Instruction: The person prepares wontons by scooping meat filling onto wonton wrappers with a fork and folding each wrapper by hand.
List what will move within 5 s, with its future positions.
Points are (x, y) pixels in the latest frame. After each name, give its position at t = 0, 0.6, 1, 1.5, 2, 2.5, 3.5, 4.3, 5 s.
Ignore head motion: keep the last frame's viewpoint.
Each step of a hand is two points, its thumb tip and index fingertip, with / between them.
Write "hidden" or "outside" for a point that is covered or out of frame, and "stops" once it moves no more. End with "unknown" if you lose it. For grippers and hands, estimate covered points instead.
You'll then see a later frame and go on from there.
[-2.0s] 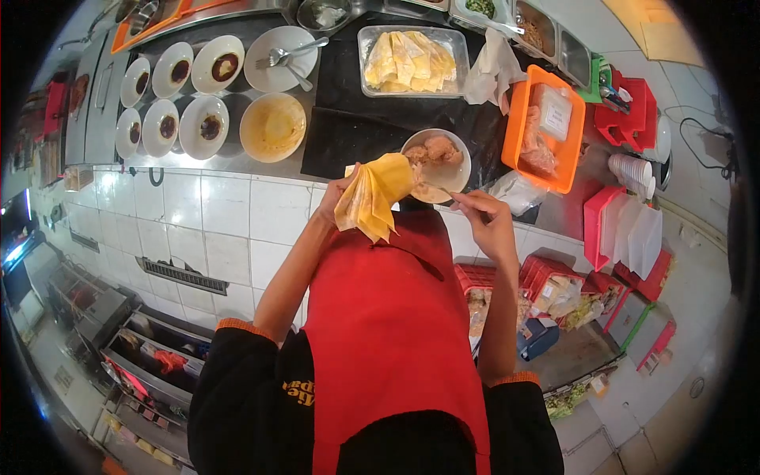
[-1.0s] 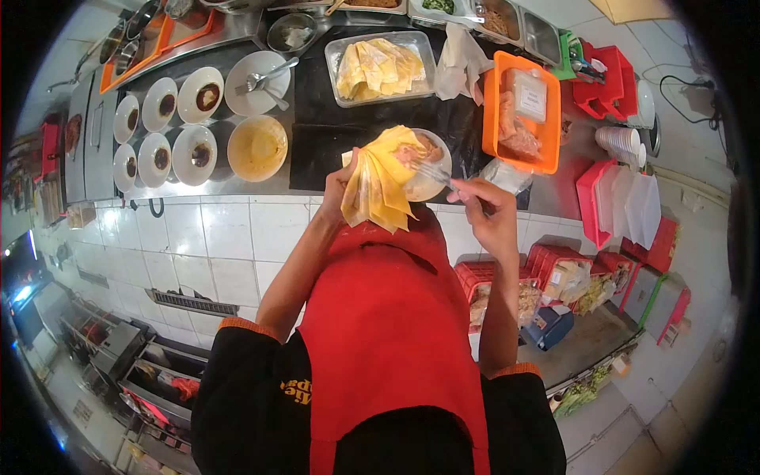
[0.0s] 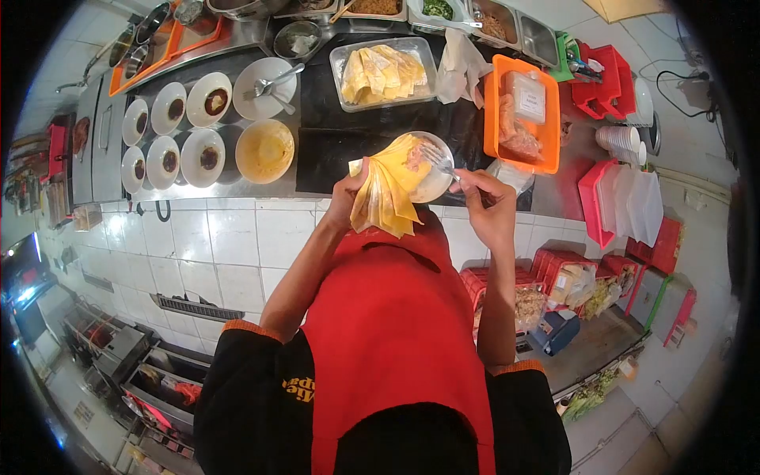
stack of yellow wonton wrappers: (387, 182) (352, 181) (372, 183) (357, 167) (389, 183) (387, 187) (375, 174) (359, 207) hidden
metal fork: (449, 170) (441, 169) (427, 167) (441, 170) (410, 157) (418, 154) (410, 180) (427, 185) (431, 180)
left hand: (359, 158)/(393, 163) (315, 163)/(349, 164) (339, 158)/(377, 162) (313, 148)/(352, 141) (360, 157)/(396, 159) (358, 157)/(396, 163) (343, 145)/(384, 146) (338, 186)/(362, 187) unknown
right hand: (463, 182)/(455, 171) (452, 177)/(446, 169) (447, 180)/(433, 169) (461, 181)/(451, 168) (423, 171)/(433, 158) (420, 178)/(432, 162) (410, 186)/(415, 177) (438, 193)/(431, 184) (436, 190)/(430, 183)

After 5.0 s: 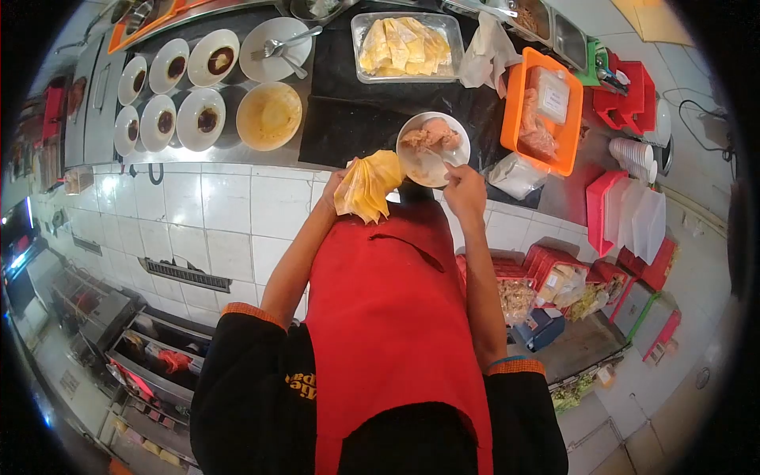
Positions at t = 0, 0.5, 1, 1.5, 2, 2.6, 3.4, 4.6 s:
stack of yellow wonton wrappers: hidden hidden (368, 183) (368, 182) (363, 181) (388, 153) (386, 145) (345, 168)
metal fork: (445, 165) (441, 168) (436, 165) (429, 164) (432, 177) (459, 166) (475, 160) (453, 165)
right hand: (450, 176)/(444, 168) (446, 179)/(441, 173) (444, 175)/(438, 170) (433, 174)/(428, 169) (444, 188)/(435, 176) (477, 186)/(471, 171) (488, 177)/(483, 159) (462, 175)/(456, 166)

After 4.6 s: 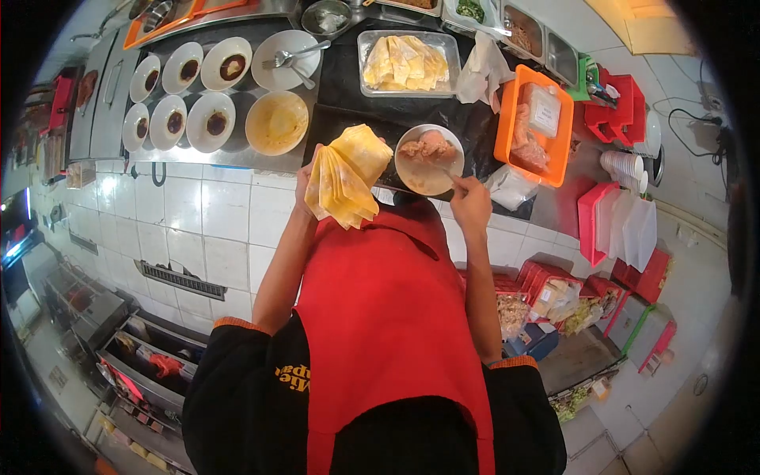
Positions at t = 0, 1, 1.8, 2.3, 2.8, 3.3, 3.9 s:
stack of yellow wonton wrappers: (348, 173) (350, 173) (387, 171) (381, 167) (386, 171) (385, 167) (360, 151)
metal fork: (449, 175) (450, 186) (454, 163) (456, 166) (459, 157) (463, 165) (450, 163)
left hand: (317, 144)/(354, 143) (327, 140)/(367, 139) (352, 134)/(393, 142) (346, 135)/(388, 136) (349, 134)/(386, 139) (351, 129)/(392, 136) (322, 122)/(351, 122)
right hand: (457, 185)/(451, 176) (469, 198)/(459, 188) (476, 179)/(465, 165) (480, 184)/(465, 169) (490, 180)/(478, 162) (497, 179)/(483, 168) (463, 173)/(453, 166)

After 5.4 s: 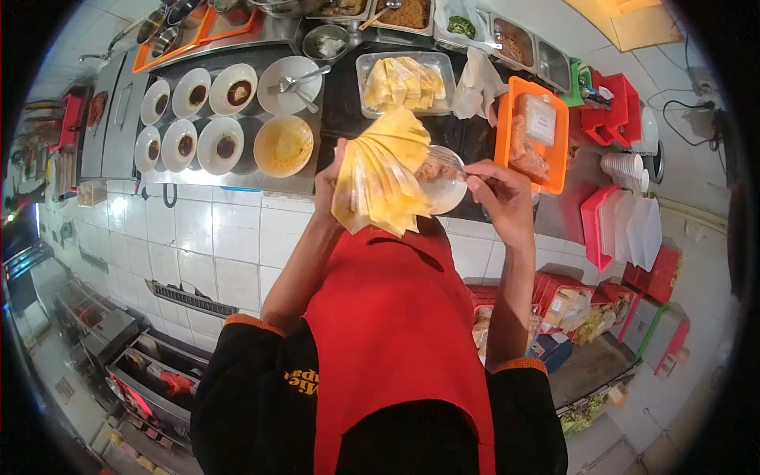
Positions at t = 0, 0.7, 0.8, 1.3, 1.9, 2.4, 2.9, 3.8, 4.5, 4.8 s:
stack of yellow wonton wrappers: (382, 170) (399, 184) (399, 184) (400, 189) stops
metal fork: (455, 169) (418, 157) (416, 157) (421, 150) (427, 160) (422, 165) (429, 167) (443, 142) (452, 142) (422, 176)
left hand: (327, 147)/(370, 139) (370, 161)/(401, 165) (369, 162)/(403, 166) (372, 160)/(410, 172) (368, 156)/(407, 167) (364, 155)/(402, 163) (366, 155)/(410, 165) (370, 156)/(402, 172) (359, 154)/(399, 164) (367, 152)/(401, 163)
right hand: (469, 181)/(465, 170) (431, 172)/(441, 157) (429, 172)/(439, 157) (448, 165)/(449, 152) (443, 177)/(448, 158) (438, 189)/(443, 165) (450, 189)/(452, 167) (454, 173)/(460, 153) (463, 166)/(469, 151) (429, 195)/(434, 176)

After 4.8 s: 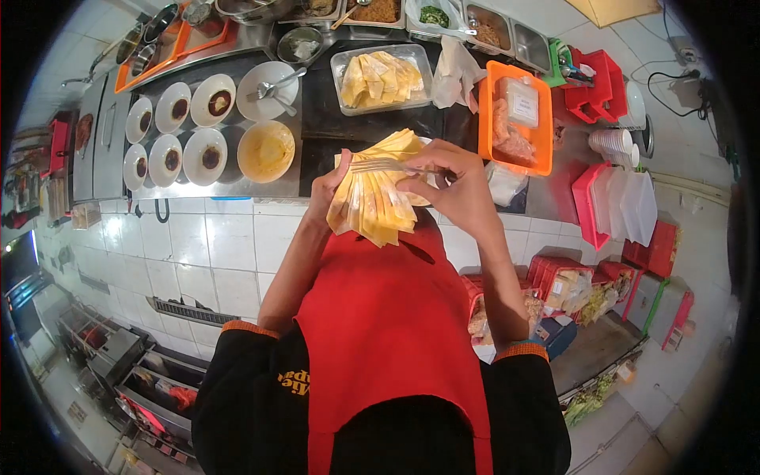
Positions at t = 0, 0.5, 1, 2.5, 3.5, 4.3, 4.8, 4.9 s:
stack of yellow wonton wrappers: (375, 186) (376, 185) (374, 181) (360, 152) (333, 142) (338, 149) (370, 176) (370, 180)
metal fork: (398, 167) (399, 154) (413, 147) (392, 149) (367, 155) (362, 112) (363, 160) (365, 163)
bunch of folded yellow wontons: hidden hidden hidden (369, 176) (386, 188) (378, 78) stops
left hand: (342, 149)/(377, 157) (341, 147)/(384, 153) (336, 147)/(379, 152) (337, 135)/(366, 128) (326, 144)/(341, 135) (311, 133)/(342, 127) (333, 142)/(381, 146) (325, 140)/(384, 147)
right hand: (406, 185)/(410, 166) (411, 178)/(415, 159) (420, 159)/(426, 149) (378, 192)/(385, 147) (382, 205)/(374, 165) (364, 139)/(366, 119) (371, 173)/(368, 153) (378, 173)/(372, 156)

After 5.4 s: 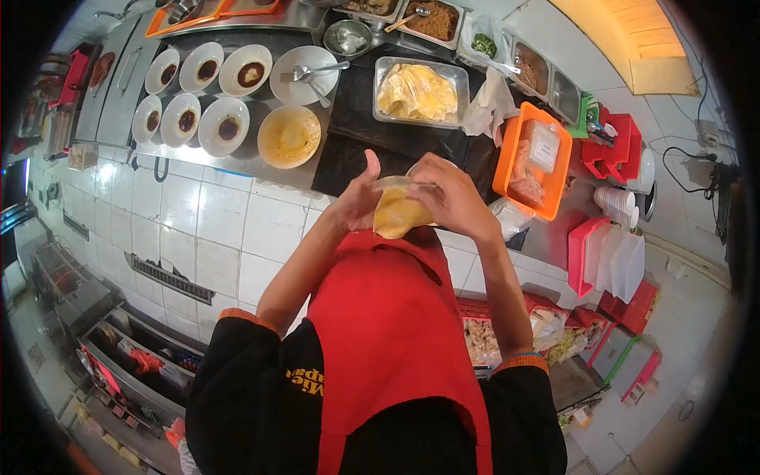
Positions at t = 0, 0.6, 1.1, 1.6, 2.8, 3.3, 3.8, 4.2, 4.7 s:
stack of yellow wonton wrappers: (400, 208) (414, 213) (363, 160) (388, 208) (412, 170) (416, 175) (413, 168) (418, 166) (372, 204)
metal fork: (408, 183) (457, 157) (446, 205) (433, 206) (470, 192) (462, 185) (471, 188) (387, 199) (448, 200)
left hand: (364, 151)/(421, 185) (400, 189)/(418, 193) (358, 156)/(364, 152) (396, 195)/(404, 200) (401, 155)/(421, 157) (412, 169)/(426, 165) (399, 151)/(420, 151) (388, 159)/(415, 163) (364, 186)/(378, 188)
right hand: (420, 193)/(419, 184) (457, 170)/(454, 153) (454, 219)/(450, 212) (443, 211)/(437, 205) (479, 208)/(477, 198) (474, 203)/(467, 187) (480, 206)/(480, 194) (397, 217)/(407, 202) (453, 212)/(450, 203)

